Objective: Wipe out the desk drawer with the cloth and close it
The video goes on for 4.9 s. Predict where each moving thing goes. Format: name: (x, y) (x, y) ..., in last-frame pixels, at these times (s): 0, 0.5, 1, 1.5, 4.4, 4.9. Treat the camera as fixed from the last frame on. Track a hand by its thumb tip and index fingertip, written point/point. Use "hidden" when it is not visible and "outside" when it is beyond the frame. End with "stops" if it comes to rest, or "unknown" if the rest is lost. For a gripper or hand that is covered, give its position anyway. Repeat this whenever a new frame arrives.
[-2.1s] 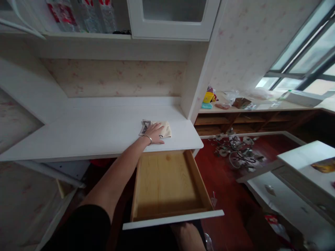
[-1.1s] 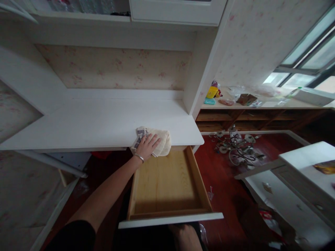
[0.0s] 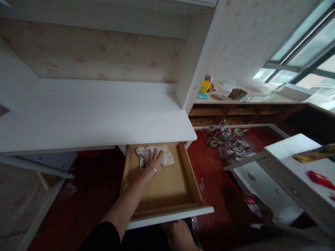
cream cloth with dark print: (155, 156) (168, 161) (169, 186) (148, 179) (163, 157) (171, 180)
left hand: (164, 167)/(161, 152) (180, 179)/(180, 162) (175, 201)/(178, 192) (148, 188)/(153, 174) (164, 164)/(169, 158) (173, 194)/(180, 188)

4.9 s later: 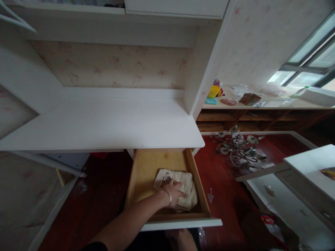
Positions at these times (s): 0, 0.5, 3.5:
cream cloth with dark print: (177, 188) (154, 190) (174, 205)
left hand: (179, 203)/(186, 197) (150, 206)/(158, 195) (164, 213)/(172, 212)
right hand: (173, 240)/(167, 245) (169, 237)/(163, 238) (171, 236)/(166, 237)

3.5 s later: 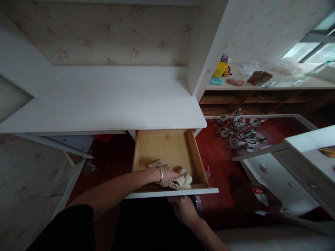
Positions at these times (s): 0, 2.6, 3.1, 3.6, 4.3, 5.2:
cream cloth with dark print: (175, 178) (192, 165) (161, 177) (144, 146) (150, 156) (185, 142)
left hand: (166, 184)/(173, 183) (191, 169)/(193, 164) (156, 179)/(157, 177) (151, 148)/(147, 148) (146, 151)/(147, 150) (187, 142)/(186, 138)

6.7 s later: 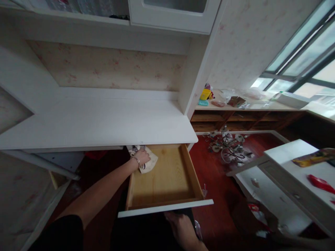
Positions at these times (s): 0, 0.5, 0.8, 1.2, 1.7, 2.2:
cream cloth with dark print: (145, 158) (135, 165) (136, 156) (138, 192) (193, 194) (208, 195)
left hand: (147, 158)/(147, 161) (129, 169)/(138, 164) (135, 158)/(142, 151) (128, 199)/(139, 187) (188, 202)/(192, 195) (199, 186)/(209, 192)

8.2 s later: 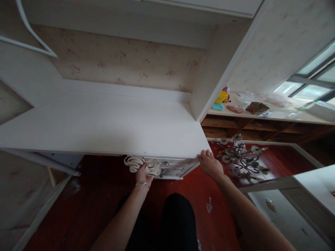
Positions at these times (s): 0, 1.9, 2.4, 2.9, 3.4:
cream cloth with dark print: (143, 166) hidden (144, 125) stops

